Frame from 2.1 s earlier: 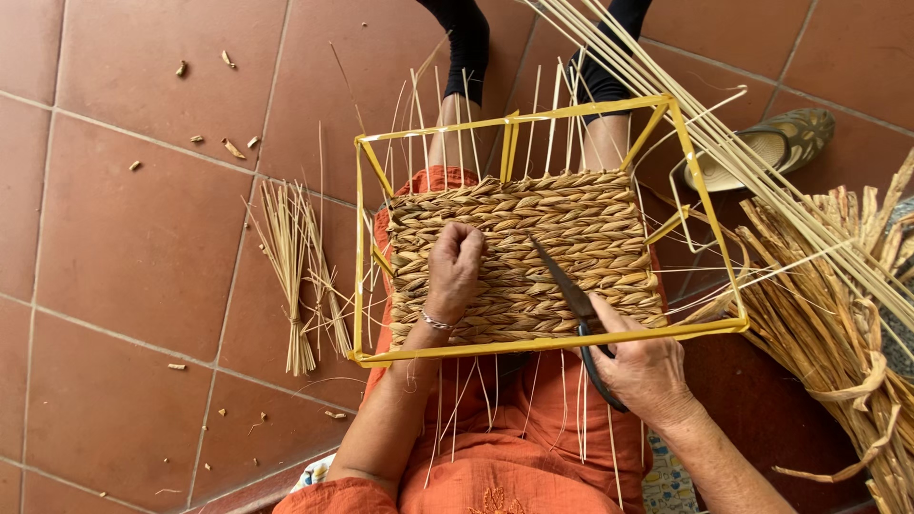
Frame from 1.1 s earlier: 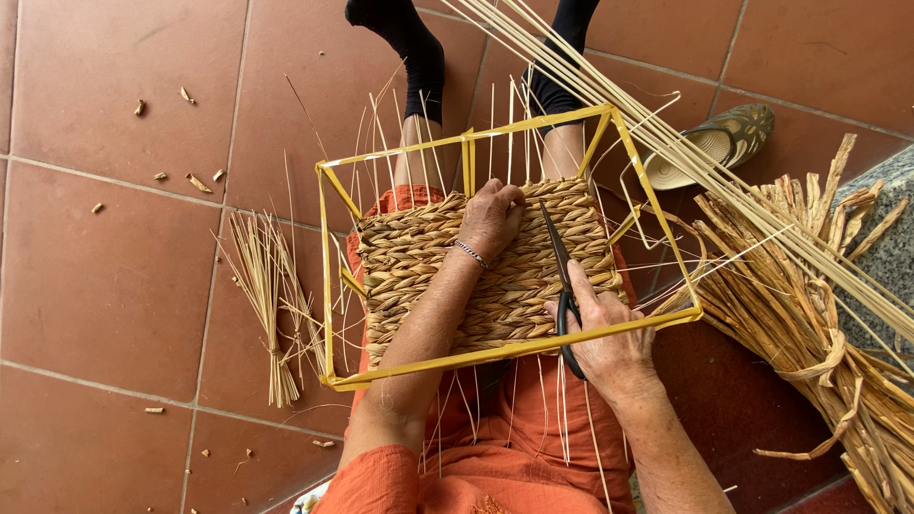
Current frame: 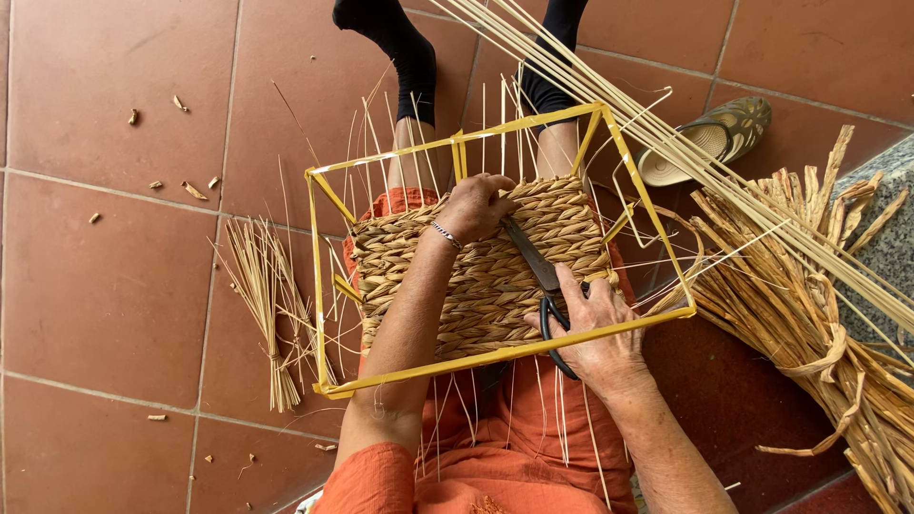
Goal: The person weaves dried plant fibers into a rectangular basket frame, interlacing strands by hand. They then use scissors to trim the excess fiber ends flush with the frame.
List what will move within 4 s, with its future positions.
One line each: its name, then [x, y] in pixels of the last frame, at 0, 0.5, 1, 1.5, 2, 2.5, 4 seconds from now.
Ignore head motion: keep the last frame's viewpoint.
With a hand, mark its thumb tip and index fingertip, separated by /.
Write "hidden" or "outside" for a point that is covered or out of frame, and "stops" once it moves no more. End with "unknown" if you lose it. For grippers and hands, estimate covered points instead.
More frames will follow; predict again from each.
black scissors: [548, 286] [539, 281] [536, 277] [537, 301] [563, 356] [547, 391] [464, 387]
yellow basket frame with woven base: [483, 271] [486, 272] [482, 269] [483, 266] [467, 273] [462, 281] [467, 281]
left hand: [512, 204]/[514, 188] [514, 208]/[514, 203] [513, 208]/[510, 209] [501, 212]/[497, 212] [318, 404]/[319, 393] [366, 363]/[358, 353] [391, 341]/[394, 336]
right hand: [528, 320]/[561, 262] [523, 307]/[555, 257] [515, 314]/[547, 247] [518, 333]/[549, 274] [554, 398]/[562, 337] [536, 439]/[547, 373] [468, 423]/[466, 364]

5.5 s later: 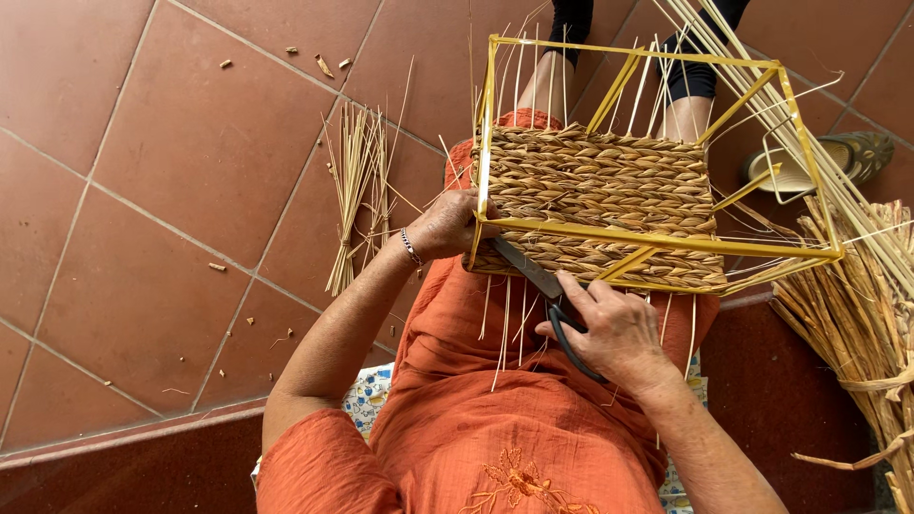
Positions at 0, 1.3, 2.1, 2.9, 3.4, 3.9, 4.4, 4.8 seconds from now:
black scissors: [551, 291] [581, 316] [646, 359] [722, 338] [736, 341] [744, 320] [725, 307] [714, 309]
left hand: [495, 233]/[495, 221] [441, 245]/[449, 242] [467, 316]/[471, 320] [547, 256]/[576, 231] [556, 243]/[542, 252] [602, 272]/[600, 259] [602, 244]/[588, 254] [579, 270]/[590, 264]
right hand: [539, 334]/[562, 273] [568, 349]/[580, 301] [658, 410]/[655, 347] [705, 399]/[726, 332] [716, 386]/[743, 334] [712, 349]/[750, 306] [693, 341]/[736, 292] [683, 345]/[723, 297]

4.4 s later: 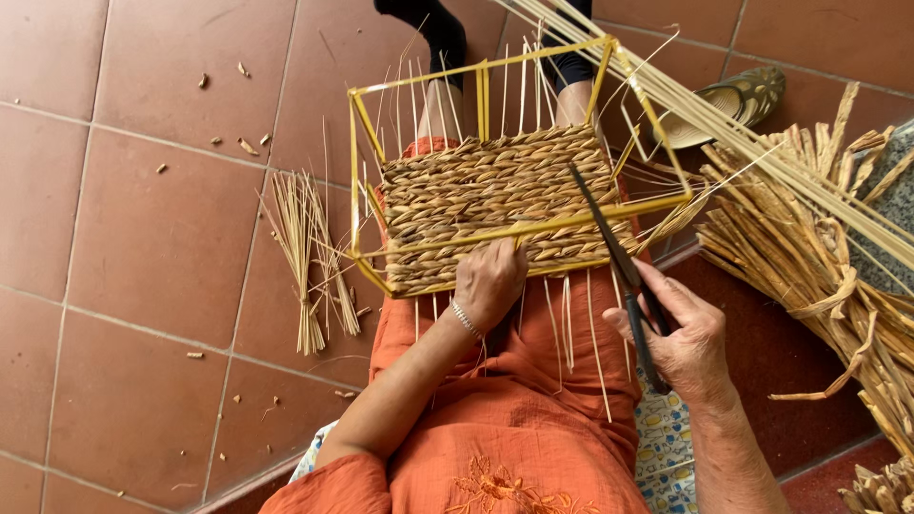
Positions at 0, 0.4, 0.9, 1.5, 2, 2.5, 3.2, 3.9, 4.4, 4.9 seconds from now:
black scissors: [627, 276] [622, 279] [634, 315] [549, 263] [523, 251] [517, 253] [532, 257] [561, 278] [543, 270] [544, 271]
left hand: [523, 242]/[514, 255] [505, 272]/[515, 264] [491, 273]/[490, 263] [441, 206]/[440, 208] [434, 212]/[430, 211] [433, 214]/[431, 213] [423, 209]/[423, 206] [468, 219]/[468, 222] stops
right hand: [607, 314]/[633, 259] [603, 320]/[629, 266] [624, 363]/[633, 299] [552, 303]/[555, 249] [532, 290]/[528, 245] [524, 291]/[528, 250] [538, 293]/[535, 250] [564, 318]/[567, 261] [549, 300]/[542, 250] [552, 303]/[547, 251]

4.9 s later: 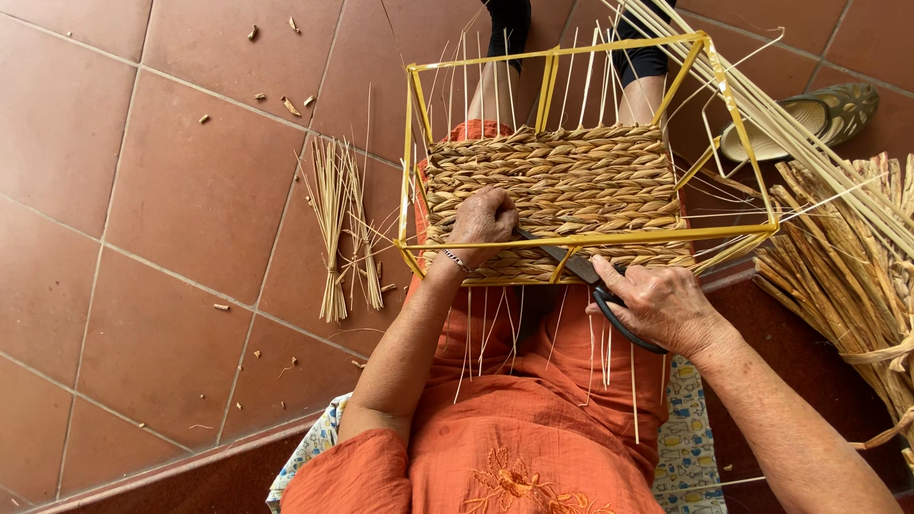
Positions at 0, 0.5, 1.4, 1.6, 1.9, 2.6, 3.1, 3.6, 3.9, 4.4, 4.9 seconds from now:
black scissors: [588, 276] [586, 273] [576, 265] [575, 264] [566, 263] [568, 268] [527, 207] [484, 200] [470, 198] [470, 210] [497, 206]
yellow basket frame with woven base: [557, 197] [556, 196] [545, 200] [547, 199] [546, 201] [544, 207] [546, 208] [547, 213] stops
left hand: [513, 211]/[510, 211] [509, 202]/[506, 204] [405, 231]/[416, 226] [429, 230]/[437, 229] [431, 232]/[435, 232] [433, 238]/[436, 241] [412, 180]/[409, 171] [406, 177]/[406, 176] [408, 177]/[405, 178] [378, 173]/[380, 175] [418, 166]/[413, 166]
right hand: [592, 311]/[594, 256] [585, 309]/[588, 252] [589, 304]/[585, 262] [592, 296]/[584, 264] [587, 283]/[563, 247] [581, 304]/[578, 264] [525, 242]/[526, 187] [495, 230]/[480, 187] [479, 206]/[459, 182] [483, 214]/[464, 194] [497, 237]/[495, 191]

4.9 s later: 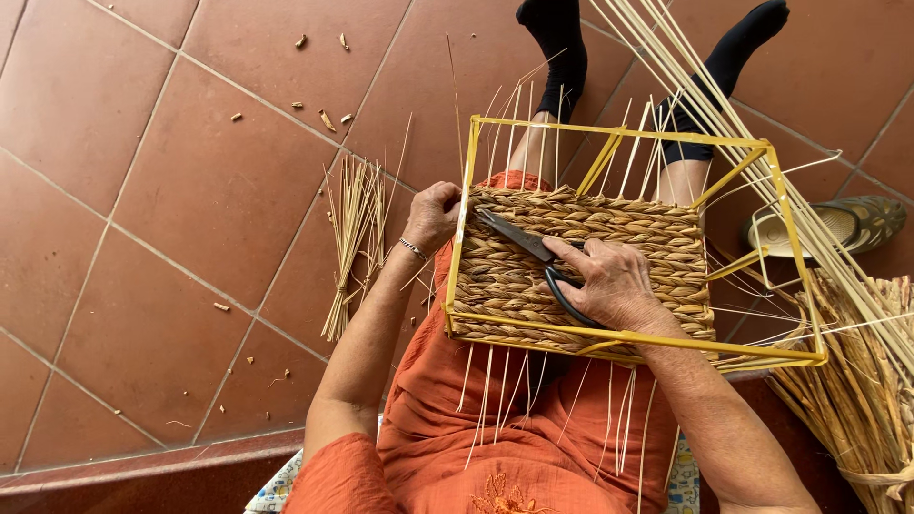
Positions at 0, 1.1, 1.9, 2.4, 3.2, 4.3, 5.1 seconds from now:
black scissors: [547, 257] [538, 261] [592, 274] [578, 265] [639, 278] [629, 273] [621, 265]
left hand: [468, 200]/[462, 199] [476, 203]/[462, 206] [503, 209]/[503, 202] [509, 208]/[512, 206] [565, 198]/[567, 197] [572, 197]/[571, 197] [555, 197]/[561, 193]
right hand: [543, 287]/[547, 242] [530, 285]/[536, 239] [587, 306]/[595, 258] [589, 289]/[585, 250] [620, 310]/[650, 262] [610, 308]/[637, 259] [601, 301]/[630, 250]

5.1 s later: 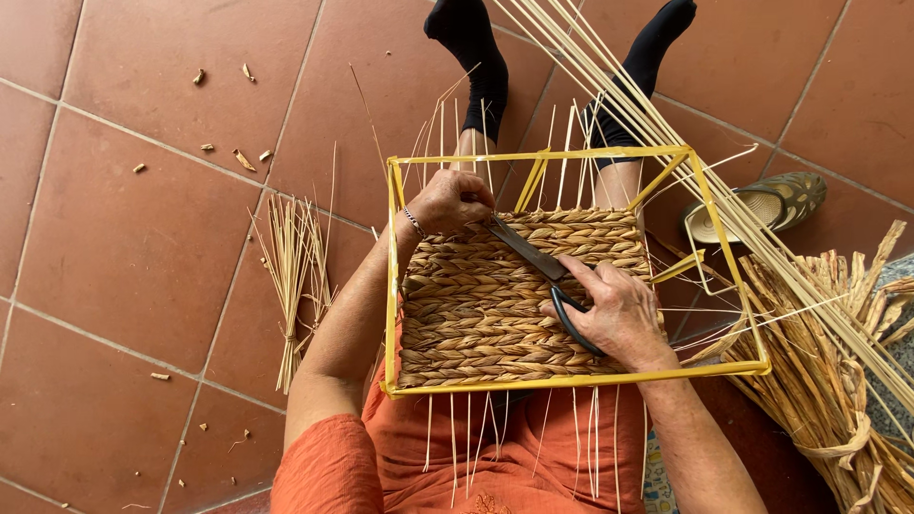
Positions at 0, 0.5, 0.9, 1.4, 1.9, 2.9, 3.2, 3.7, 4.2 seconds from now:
black scissors: [557, 276] [542, 269] [579, 287] [568, 279] [557, 268] [606, 294] [601, 286] [593, 285] [604, 300]
left hand: [486, 211]/[492, 205] [506, 215]/[507, 208] [480, 171]/[483, 166] [493, 202]/[487, 201] [489, 204]/[482, 204] [493, 199]/[500, 200] [495, 200]/[499, 202] [486, 202]/[491, 202] [430, 216]/[438, 209]
right hand: [543, 315]/[564, 259] [533, 299]/[547, 250] [562, 319]/[584, 266] [555, 318]/[577, 265] [547, 309]/[566, 254] [585, 330]/[617, 279] [588, 321]/[604, 272] [603, 323]/[597, 272] [597, 332]/[611, 284]

